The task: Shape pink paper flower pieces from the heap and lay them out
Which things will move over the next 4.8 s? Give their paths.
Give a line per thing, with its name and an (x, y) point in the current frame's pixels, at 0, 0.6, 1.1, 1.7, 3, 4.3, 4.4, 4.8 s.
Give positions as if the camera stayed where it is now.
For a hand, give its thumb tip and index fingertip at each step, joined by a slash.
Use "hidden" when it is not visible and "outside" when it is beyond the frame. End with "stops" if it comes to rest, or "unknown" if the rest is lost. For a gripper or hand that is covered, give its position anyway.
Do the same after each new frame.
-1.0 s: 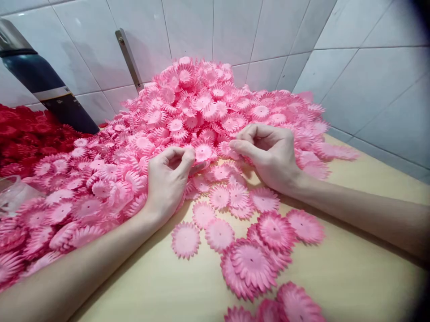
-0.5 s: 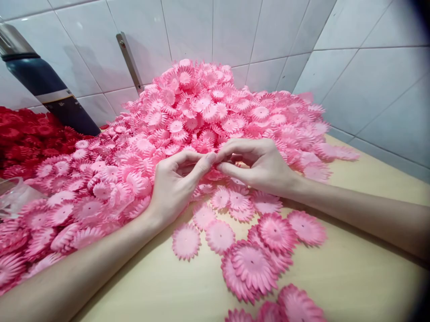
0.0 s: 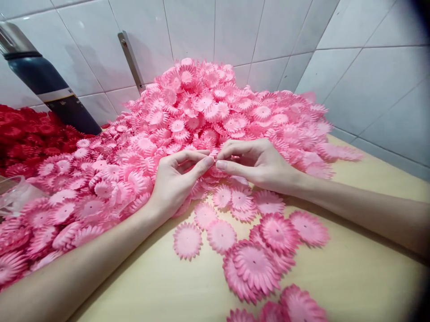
left hand: (217, 159)/(215, 162) (217, 162)/(216, 162) (216, 162)/(214, 161) (215, 162)/(215, 161) (215, 171)/(220, 174) (210, 169)/(220, 171) (208, 168)/(218, 170) (212, 161)/(217, 164)

